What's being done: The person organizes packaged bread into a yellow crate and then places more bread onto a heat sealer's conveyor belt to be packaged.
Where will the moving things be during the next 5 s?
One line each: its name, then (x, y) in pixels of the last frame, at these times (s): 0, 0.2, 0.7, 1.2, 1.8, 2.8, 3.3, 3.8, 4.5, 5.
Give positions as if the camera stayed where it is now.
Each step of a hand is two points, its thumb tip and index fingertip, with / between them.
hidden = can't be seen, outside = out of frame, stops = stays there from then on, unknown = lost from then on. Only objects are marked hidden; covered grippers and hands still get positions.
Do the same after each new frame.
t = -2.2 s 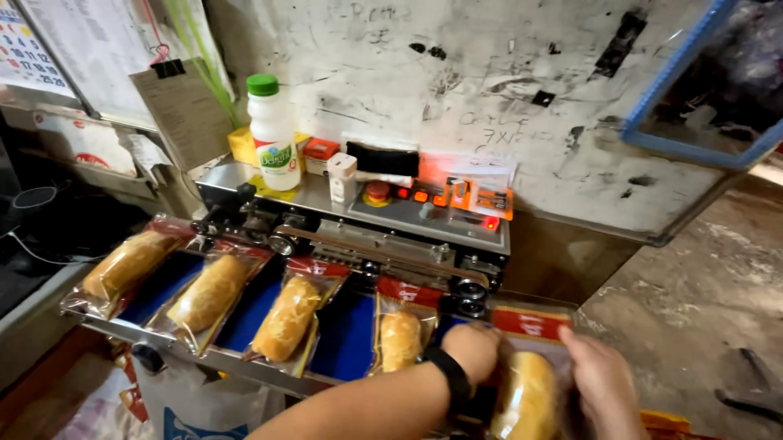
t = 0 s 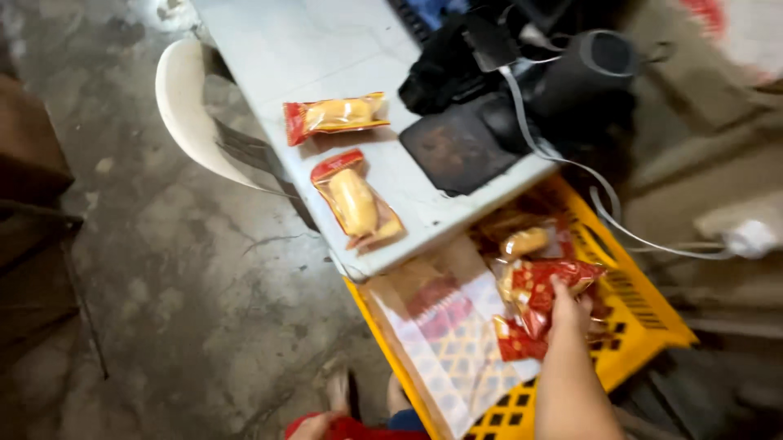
bread roll in red and clear wrapper: (538, 281) (499, 268) (457, 261) (444, 267) (387, 285) (378, 267) hidden hidden hidden hidden
bread roll in red and clear wrapper: hidden (536, 252) (536, 252) (536, 252) (536, 252) (444, 235) (400, 262) (399, 261) hidden hidden
bread roll in red and clear wrapper: hidden hidden hidden hidden hidden (493, 252) (493, 252) (491, 243) (416, 262) (423, 259)
bread roll in red and clear wrapper: (526, 241) (526, 241) (526, 241) (526, 241) (526, 241) (526, 241) (526, 241) (526, 241) (526, 241) (468, 241)
left hand: outside/(336, 428) (377, 397)/(373, 372) (392, 301)/(395, 279) (410, 304)/(397, 284) (387, 305)/(383, 277) (395, 296)/(388, 275) (391, 286)/(395, 267) (391, 289)/(400, 256) (389, 312)/(415, 268) (418, 246)/(419, 232)
right hand: (561, 275)/(575, 285) (487, 284)/(517, 272) (413, 285)/(415, 280) (429, 297)/(453, 266) (392, 300)/(404, 281) (449, 281)/(446, 265) (405, 276)/(422, 267) (479, 220)/(510, 224) (424, 259)/(431, 245) (470, 240)/(494, 230)

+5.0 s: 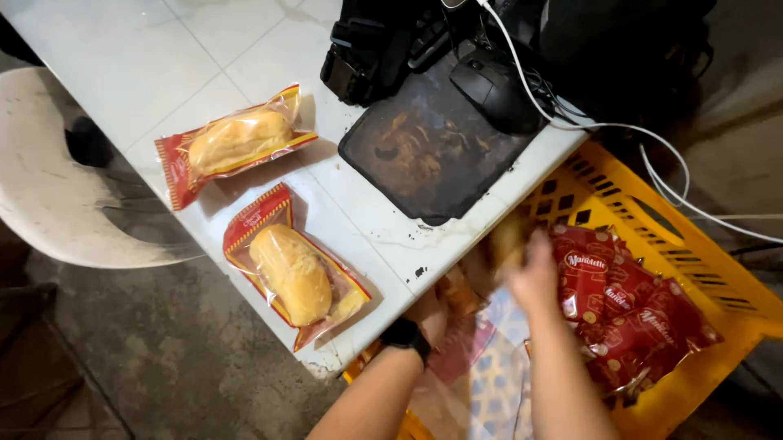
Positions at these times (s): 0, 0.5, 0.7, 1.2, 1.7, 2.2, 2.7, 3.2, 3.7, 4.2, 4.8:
bread roll in red and clear wrapper: (455, 297) (438, 309) hidden hidden hidden hidden hidden hidden hidden hidden hidden
bread roll in red and clear wrapper: (509, 244) (460, 281) (452, 277) hidden hidden hidden hidden hidden hidden hidden hidden
bread roll in red and clear wrapper: hidden (528, 271) (528, 271) (520, 263) (471, 267) (467, 264) hidden hidden hidden hidden hidden
bread roll in red and clear wrapper: (581, 275) (581, 275) (581, 275) (581, 275) (581, 275) (517, 239) (486, 253) (490, 254) (499, 260) hidden hidden
bread roll in red and clear wrapper: hidden hidden hidden hidden hidden (583, 315) (548, 247) (549, 207) (509, 219) (526, 230) (520, 214)
bread roll in red and clear wrapper: (621, 291) (621, 291) (621, 291) (621, 291) (621, 291) (621, 291) (621, 291) (621, 291) (621, 291) (603, 256) (555, 228)
left hand: (446, 282)/(443, 260) (430, 294)/(420, 270) (468, 344)/(450, 297) (477, 321)/(471, 284) (485, 312)/(495, 264) (486, 305)/(490, 266) (473, 269)/(489, 240) (486, 281)/(489, 248) (496, 292)/(497, 252) (510, 277)/(518, 233) (511, 265)/(513, 213)
right hand: (512, 252)/(542, 230) (465, 297)/(474, 272) (464, 301)/(468, 280) (524, 292)/(540, 248) (484, 279)/(479, 254) (515, 261)/(532, 252) (507, 276)/(509, 257) (567, 219)/(568, 218) (519, 243)/(527, 234) (591, 261)/(607, 226) (525, 238)/(544, 205)

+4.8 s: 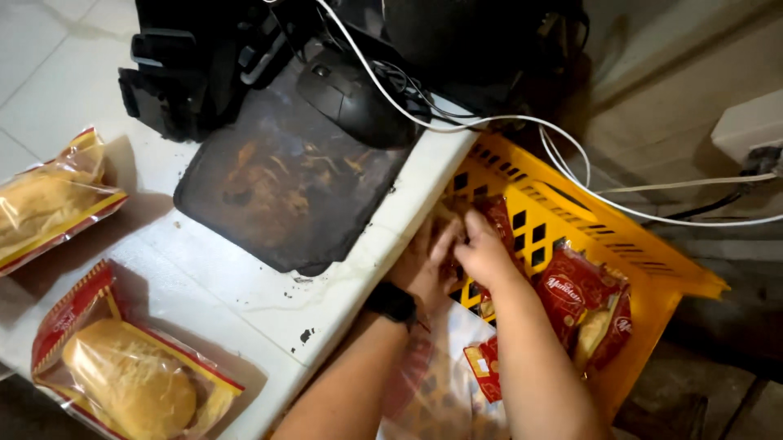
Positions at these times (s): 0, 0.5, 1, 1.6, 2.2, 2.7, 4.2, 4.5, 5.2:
bread roll in red and clear wrapper: (323, 410) (323, 410) (323, 410) (323, 410) (358, 437) outside outside stops
bread roll in red and clear wrapper: (440, 232) (442, 261) (444, 293) stops
bread roll in red and clear wrapper: (489, 226) (456, 228) (474, 228) stops
bread roll in red and clear wrapper: (569, 293) (524, 245) (482, 186) (497, 209) stops
bread roll in red and clear wrapper: (595, 330) (595, 330) (595, 330) (595, 330) (595, 330) (595, 330) (612, 309) (603, 354) outside
bread roll in red and clear wrapper: (487, 368) (487, 368) (487, 368) (487, 368) (487, 368) (487, 368) (487, 368) (487, 368) (521, 395)
left hand: (452, 277)/(441, 221) (450, 283)/(472, 236) (429, 401)/(429, 342) outside/(382, 394) outside/(360, 421) outside unknown
right hand: (461, 242)/(474, 203) (505, 288)/(537, 285) (478, 224)/(503, 189) (468, 266)/(498, 227) (422, 367)/(465, 315) (419, 425)/(458, 368) (515, 304)/(528, 277) (575, 352)/(589, 328) (521, 371)/(524, 381)

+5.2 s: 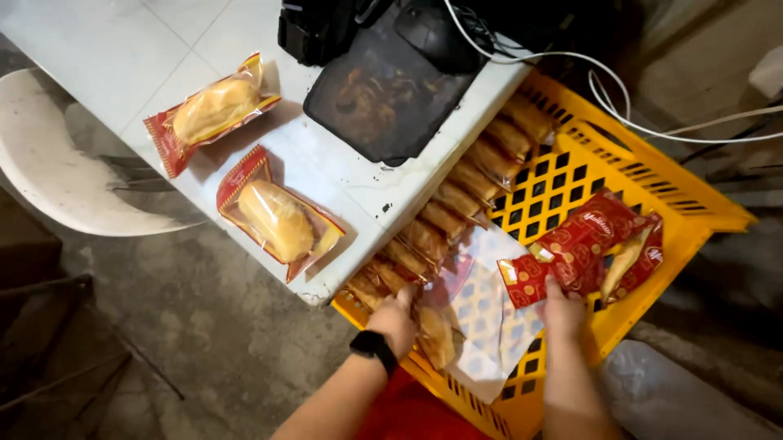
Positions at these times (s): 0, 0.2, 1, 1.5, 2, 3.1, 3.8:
bread roll in red and clear wrapper: (433, 335) (438, 333) (437, 346) (437, 354) hidden (443, 357) (443, 357)
bread roll in red and clear wrapper: (541, 276) (544, 290) (440, 324) (447, 329) (432, 322) (460, 336) (457, 342)
bread roll in red and clear wrapper: (593, 227) (593, 227) (593, 227) (574, 226) (459, 299) (470, 301) (471, 315)
bread roll in red and clear wrapper: (631, 260) (631, 260) (631, 260) (631, 260) (631, 260) (515, 218) (472, 286)
left hand: (414, 315)/(417, 291) (412, 332)/(424, 293) (443, 362)/(465, 315) (428, 341)/(443, 315) (444, 347)/(453, 316) (446, 357)/(444, 301) (442, 353)/(437, 308)
right hand: (544, 280)/(546, 294) (532, 299)/(540, 295) (435, 326)/(435, 305) (556, 241)/(575, 242) (463, 327)/(459, 297) (497, 235)/(508, 239) (467, 305)/(474, 283)

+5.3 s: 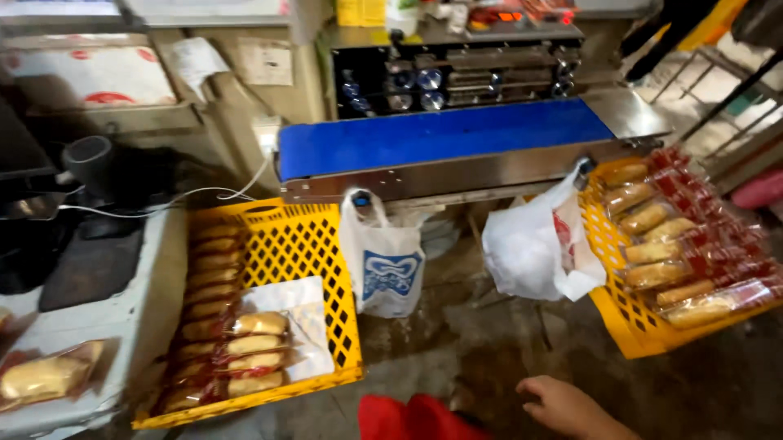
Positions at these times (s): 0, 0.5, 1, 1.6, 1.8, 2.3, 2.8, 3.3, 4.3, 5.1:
bread roll in red and clear wrapper: (710, 308) (710, 308) (710, 299) (583, 132) (577, 146) (617, 140) (576, 161) (565, 167) (480, 183) (480, 183)
bread roll in red and clear wrapper: (688, 291) (688, 291) (688, 291) hidden hidden hidden hidden hidden (696, 264) hidden
right hand: (529, 412)/(521, 392) (733, 321)/(727, 325) (721, 297)/(728, 297) (614, 129)/(613, 103) (587, 139)/(581, 132) (646, 96)/(635, 102) (613, 103)/(605, 116) (612, 105)/(610, 117) (726, 261)/(734, 265) unknown

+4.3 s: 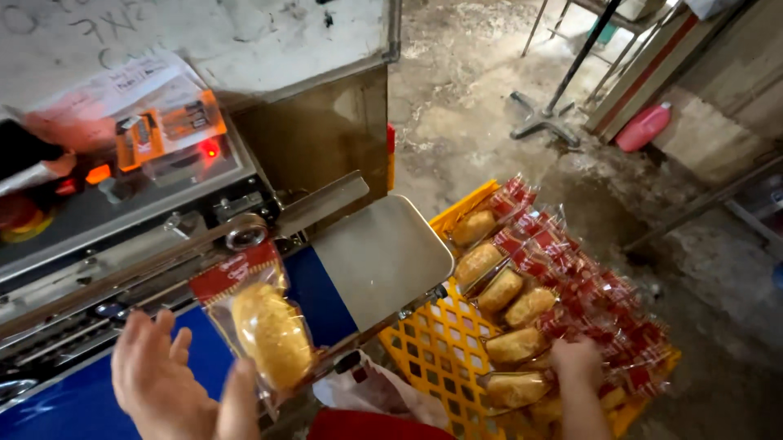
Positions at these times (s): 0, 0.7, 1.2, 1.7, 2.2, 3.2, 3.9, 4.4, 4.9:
bread roll in red and clear wrapper: (524, 386) hidden hidden (371, 260) (359, 268) (345, 282) (270, 330) stops
bread roll in red and clear wrapper: hidden hidden hidden hidden hidden hidden (532, 394) (542, 372) (453, 341)
left hand: (242, 345)/(152, 318) (398, 369)/(385, 319) (328, 294)/(318, 293) (273, 274)/(280, 272) (246, 261)/(272, 261) (217, 275)/(237, 277) (253, 370)/(161, 360) (491, 412)/(496, 367) (403, 331)/(406, 334)

